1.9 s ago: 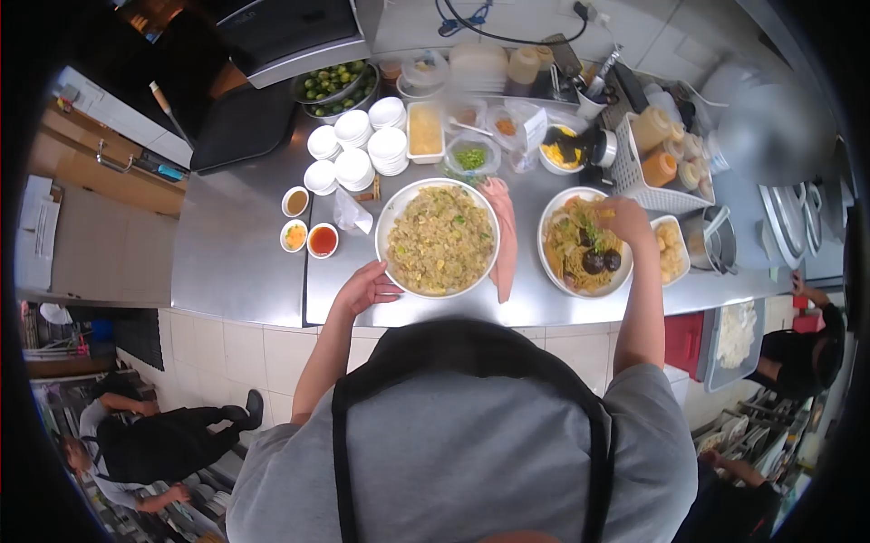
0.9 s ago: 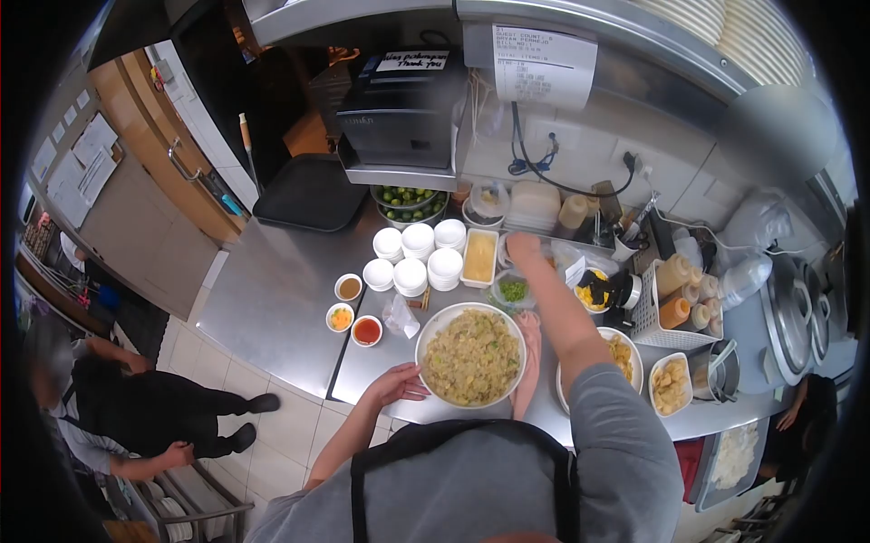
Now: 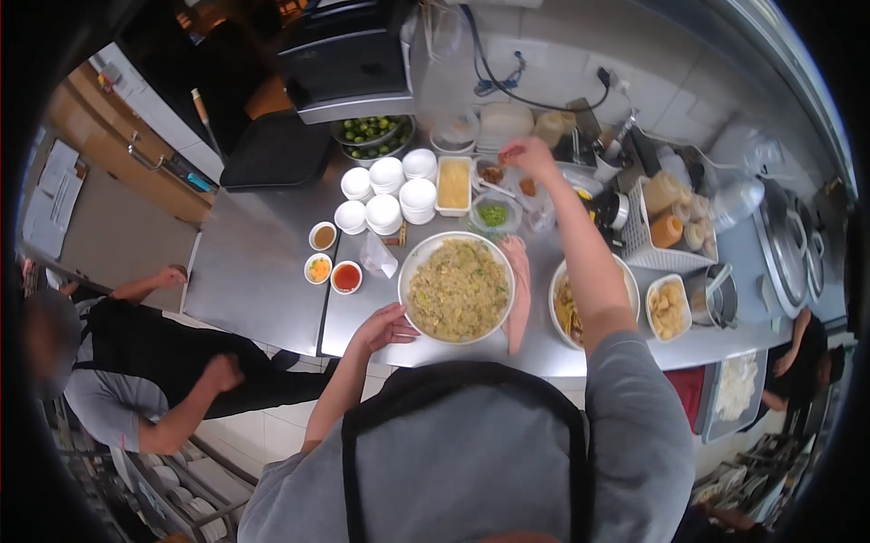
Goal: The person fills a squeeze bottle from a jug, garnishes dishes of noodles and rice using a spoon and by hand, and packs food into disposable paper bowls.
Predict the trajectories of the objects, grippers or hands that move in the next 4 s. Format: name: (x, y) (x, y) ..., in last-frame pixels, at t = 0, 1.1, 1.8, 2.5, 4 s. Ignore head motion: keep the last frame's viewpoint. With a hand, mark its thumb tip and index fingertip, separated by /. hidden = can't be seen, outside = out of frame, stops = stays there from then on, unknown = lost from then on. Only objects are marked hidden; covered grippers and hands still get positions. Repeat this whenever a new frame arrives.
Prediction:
pink cloth: (518, 289) (518, 289) (518, 289) (526, 271) (678, 355)
left hand: (403, 302)/(412, 305) (403, 301)/(415, 307) (410, 306)/(416, 300) (406, 320)/(409, 308) (414, 325)/(413, 322)
right hand: (507, 156)/(503, 147) (629, 286)/(633, 281) (527, 280)/(518, 270) (519, 271)/(525, 264) (675, 370)/(681, 355)

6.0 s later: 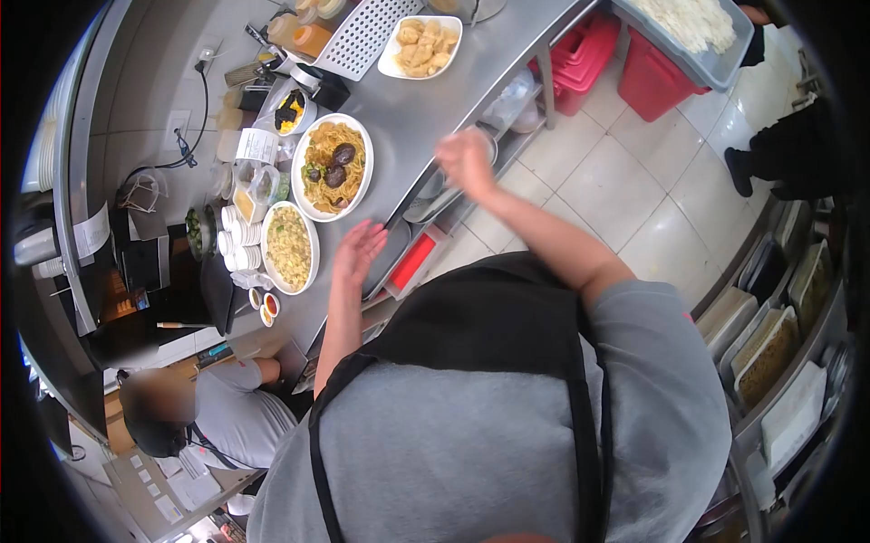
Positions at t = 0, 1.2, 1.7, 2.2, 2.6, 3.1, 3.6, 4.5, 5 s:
pink cloth: (459, 144) hidden (401, 344) (399, 331) (385, 250) (369, 93) (381, 165) (429, 114) (426, 115)
left hand: (359, 224)/(366, 218) (388, 338)/(385, 341) (393, 327)/(386, 324) (388, 319)/(381, 312) (356, 260)/(356, 241) (354, 284)/(359, 274) (325, 245)/(332, 233) (297, 486)/(303, 487) (268, 392)/(279, 397)
right hand: (447, 140)/(448, 140) (512, 100)/(509, 101) (329, 117)/(340, 109) (336, 114)/(348, 101) (371, 222)/(370, 219) (361, 123)/(355, 100) (385, 187)/(370, 177) (420, 148)/(407, 133) (419, 147)/(404, 132)

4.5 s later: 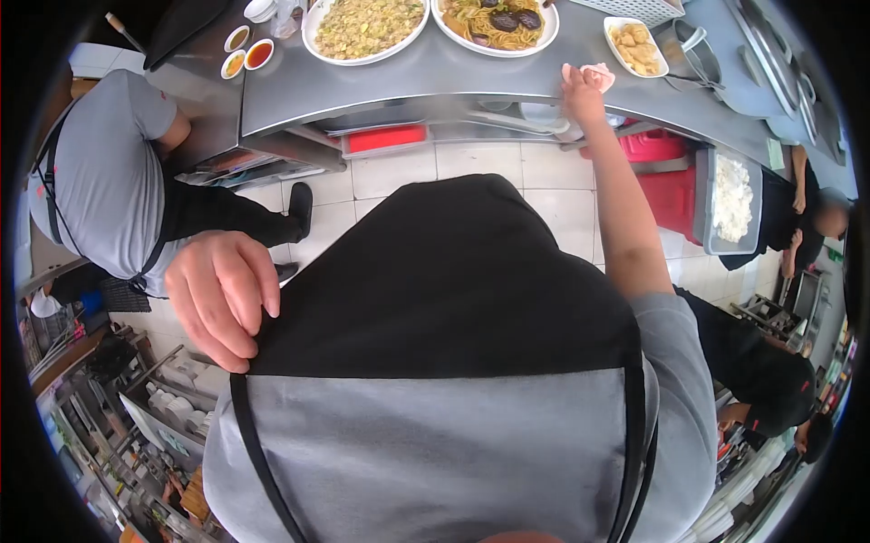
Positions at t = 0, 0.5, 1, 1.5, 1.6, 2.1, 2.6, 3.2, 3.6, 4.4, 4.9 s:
left hand: (237, 347)/(245, 354) (537, 123)/(488, 142) (568, 346)/(600, 301) (633, 305)/(632, 284) (648, 252)/(636, 225) (577, 337)/(593, 315) (523, 265)/(552, 267) (511, 310)/(530, 279) (542, 293)/(520, 281) (591, 320)/(596, 303) (593, 304)/(557, 266)

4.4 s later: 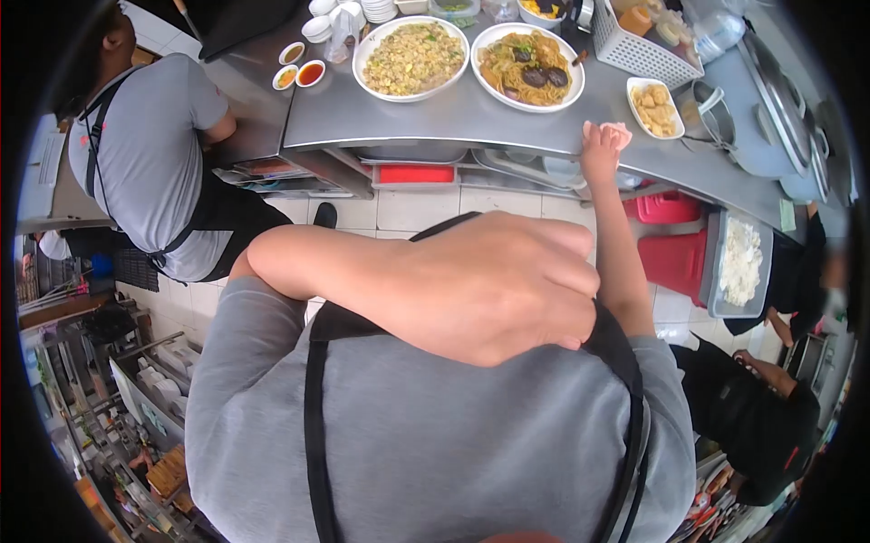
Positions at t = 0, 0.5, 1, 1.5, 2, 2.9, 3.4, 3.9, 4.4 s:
pink cloth: (614, 136) (615, 135) (551, 134) (493, 147) (589, 129) (594, 123) stops
white paper order slip: (343, 34) (343, 34) (343, 34) (343, 34) (343, 34) (299, 35) (321, 29) (357, 38) (357, 38)
brown wooden clothespin: hidden hidden hidden hidden hidden hidden outside (389, 4) (513, 100)
light wooden clothespin: hidden hidden hidden hidden hidden hidden hidden (375, 21) (485, 108)
left hand: (561, 339)/(566, 325) (561, 321)/(535, 289) (478, 187)/(473, 185) (278, 102)/(285, 94) (348, 23)/(311, 6) (274, 15)/(274, 14) (302, 9)/(301, 7) (373, 3)/(389, 5) (507, 105)/(507, 103)
right hand: (584, 137)/(592, 120) (586, 138)/(598, 119) (537, 143)/(534, 123) (478, 114)/(478, 117) (592, 72)/(594, 72) (349, 35)/(349, 35) (360, 8)/(372, 3) (385, 13)/(381, 18) (509, 120)/(502, 121)

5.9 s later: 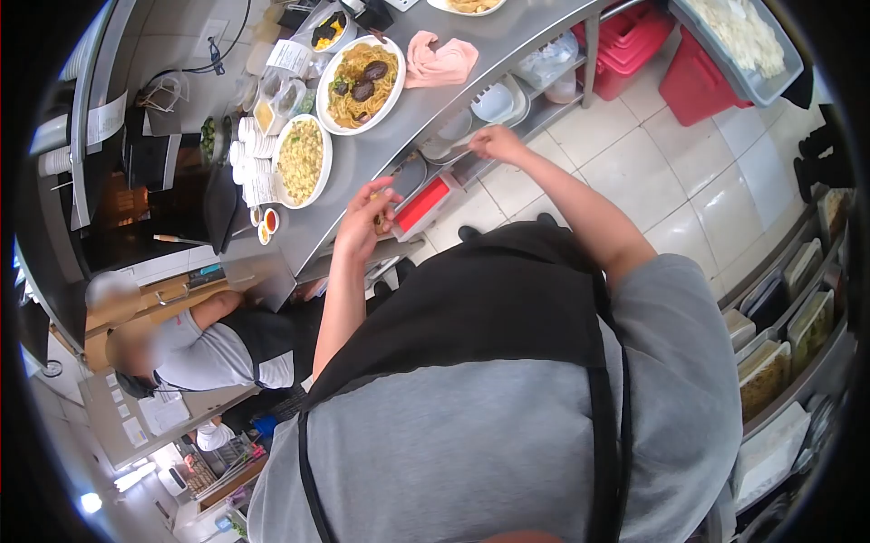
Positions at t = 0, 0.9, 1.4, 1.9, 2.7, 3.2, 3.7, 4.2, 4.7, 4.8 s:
brown wooden clothespin: (461, 145) (454, 138) (472, 137) (455, 126) hidden hidden hidden hidden hidden hidden
light wooden clothespin: (379, 214) (366, 223) (366, 227) (364, 220) (392, 194) (515, 88) (510, 81) hidden hidden hidden
left hand: (390, 188)/(393, 180) (361, 202)/(369, 188) (355, 209)/(363, 196) (346, 206)/(353, 194) (369, 211)/(370, 198) (387, 288)/(391, 285) (393, 290)/(393, 286) (396, 295)/(393, 293) (406, 288)/(403, 286) (410, 285)/(407, 282)
right hand: (467, 144)/(468, 142) (454, 143)/(454, 113) (476, 137)/(476, 140) (452, 114)/(450, 119) (404, 197)/(405, 195) (522, 96)/(520, 94) (516, 88)/(512, 69) (512, 69)/(513, 69) (530, 68)/(531, 67) (512, 44)/(515, 43)

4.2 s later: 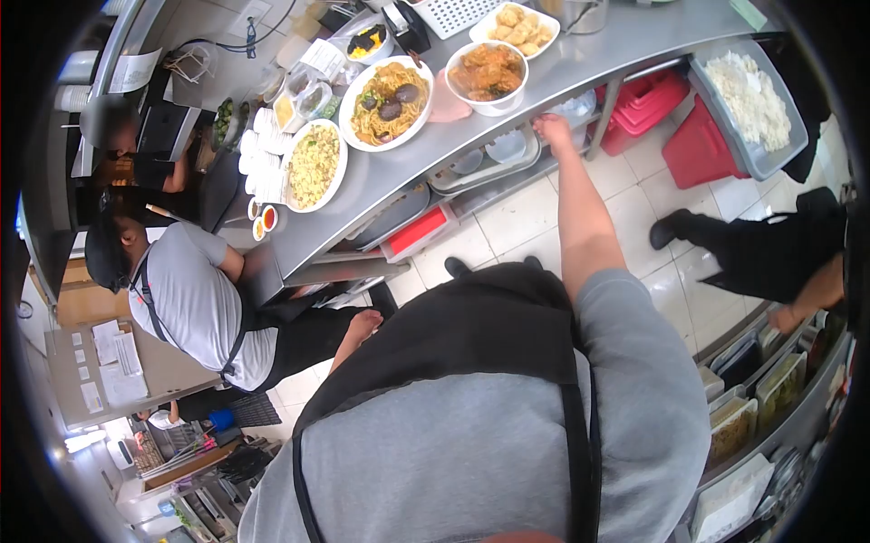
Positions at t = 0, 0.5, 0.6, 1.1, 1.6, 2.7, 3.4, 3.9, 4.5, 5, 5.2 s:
pink cloth: (447, 100) (447, 100) (447, 100) (447, 100) (447, 100) (518, 103) (578, 23) (579, 18) (572, 18) (414, 1) (414, 1)
white bowl of fried chicken: (487, 76) (487, 76) (487, 76) (481, 75) (464, 68) (400, 73) (463, 72) stops
left hand: (382, 315)/(379, 312) (393, 310)/(390, 307) (397, 308)/(394, 304) (409, 285)/(406, 281) (411, 170)/(418, 163) (361, 93)/(391, 83) (432, 95)/(444, 105) (224, 59)/(230, 50) unknown
right hand: (533, 116)/(533, 117) (551, 120)/(552, 118) (542, 96)/(544, 95) (521, 68)/(526, 69) (517, 70)/(522, 74) (552, 89)/(534, 82) (580, 34)/(582, 29) (529, 40)/(531, 37) (527, 40)/(530, 34) outside unknown

